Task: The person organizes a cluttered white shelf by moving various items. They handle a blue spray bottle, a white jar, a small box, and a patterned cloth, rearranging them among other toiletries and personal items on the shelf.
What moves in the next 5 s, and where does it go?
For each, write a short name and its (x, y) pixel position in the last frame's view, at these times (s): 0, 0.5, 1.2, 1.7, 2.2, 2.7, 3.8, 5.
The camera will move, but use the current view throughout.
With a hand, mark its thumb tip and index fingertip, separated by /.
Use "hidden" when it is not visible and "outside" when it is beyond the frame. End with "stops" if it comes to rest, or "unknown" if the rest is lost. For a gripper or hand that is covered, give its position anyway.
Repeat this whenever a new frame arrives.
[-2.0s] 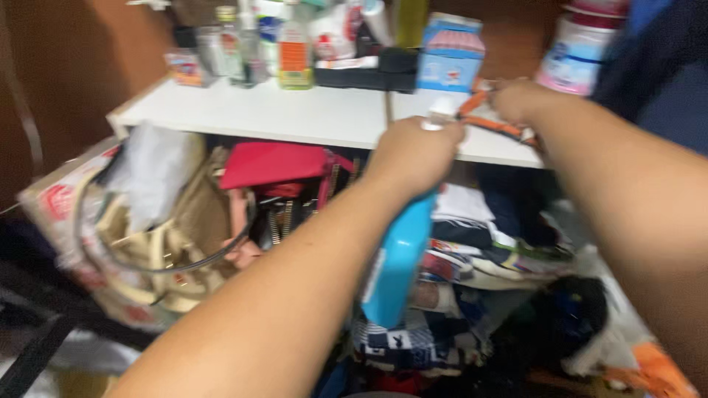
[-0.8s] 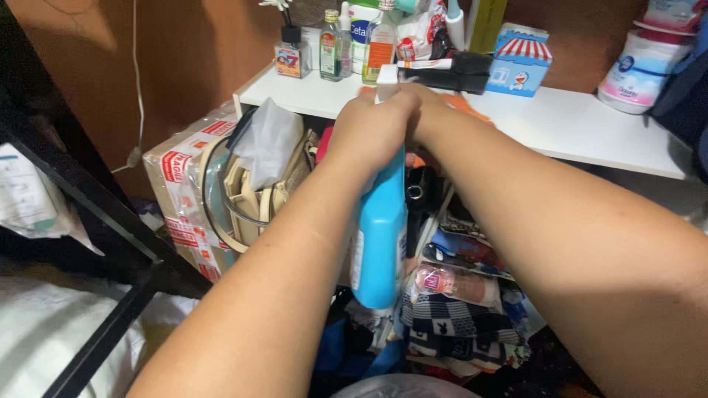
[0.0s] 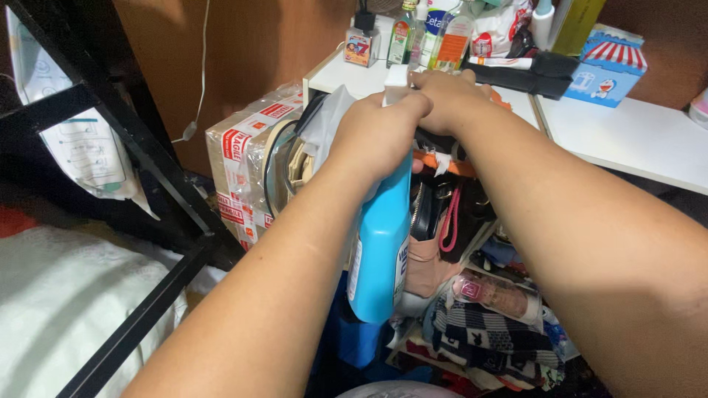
blue spray bottle: (383, 219) (368, 208) (376, 210) (372, 219) (416, 209) (439, 219) (540, 225) (514, 229)
patterned cloth with orange trim: (448, 144) (443, 124) (438, 152) (463, 153) (516, 158) (623, 188) (649, 193) (707, 157)
stacked white and pink air freshener jars: (701, 105) (701, 105) (701, 105) (701, 105) (701, 105) (701, 105) (701, 105) outside
left hand: (426, 101)/(421, 114) (413, 90)/(407, 100) (418, 93)/(408, 97) (425, 98)/(423, 108) (476, 89)/(468, 101) (526, 91)/(510, 103) (648, 119)/(623, 134) (613, 144)/(575, 128)
right hand: (400, 106)/(410, 78) (416, 80)/(433, 67) (396, 116)/(401, 94) (426, 96)/(439, 92) (468, 111)/(470, 108) (590, 132)/(595, 119) (596, 136)/(588, 127) outside

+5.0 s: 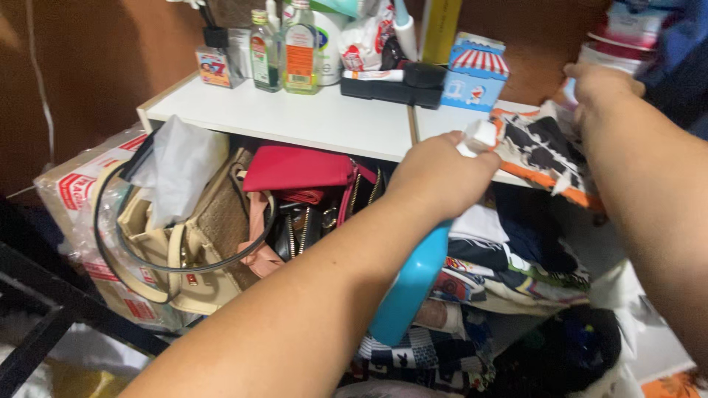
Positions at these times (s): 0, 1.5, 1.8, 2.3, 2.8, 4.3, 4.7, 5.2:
blue spray bottle: (420, 254) (349, 276) (326, 295) (372, 303) (510, 213) (480, 194) (493, 206) (497, 201)
patterned cloth with orange trim: (539, 149) (539, 149) (539, 149) (539, 149) (629, 185) (537, 142) (567, 123) (599, 142)
stacked white and pink air freshener jars: (614, 53) (412, 52) (364, 62) (384, 53) stops
left hand: (492, 156)/(460, 139) (403, 112)/(396, 105) (366, 147)/(324, 113) (448, 141)/(441, 147) (621, 64)/(594, 97) (532, 86)/(524, 108) (550, 90)/(538, 121) (555, 89)/(541, 119)
right hand: (573, 65)/(608, 80) (395, 77)/(425, 72) (361, 94)/(395, 85) (503, 107)/(549, 71) (534, 199)/(534, 169) (547, 136)/(541, 119) (563, 121)/(567, 125) (601, 137)/(601, 128)

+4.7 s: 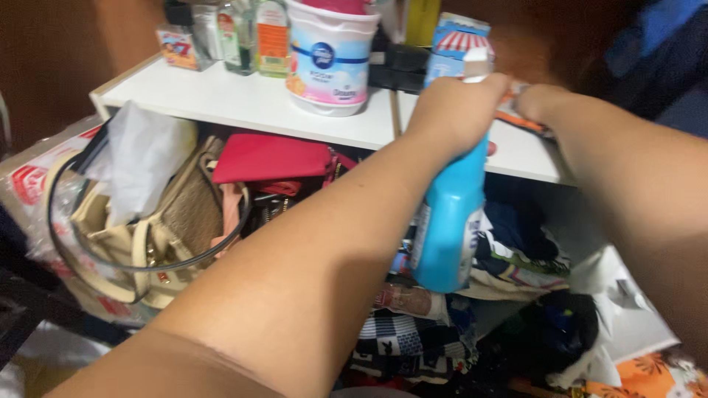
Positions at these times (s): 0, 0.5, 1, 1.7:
blue spray bottle: (451, 199) (455, 194) (465, 215) (407, 247)
patterned cloth with orange trim: (520, 111) (551, 129) (551, 178) (507, 190)
left hand: (502, 81)/(492, 111) (506, 79)/(495, 109) (523, 91)/(493, 108) (463, 104)/(449, 127)
right hand: (517, 109)/(520, 112) (551, 124)/(550, 115) (491, 149)/(501, 120) (464, 131)/(460, 118)

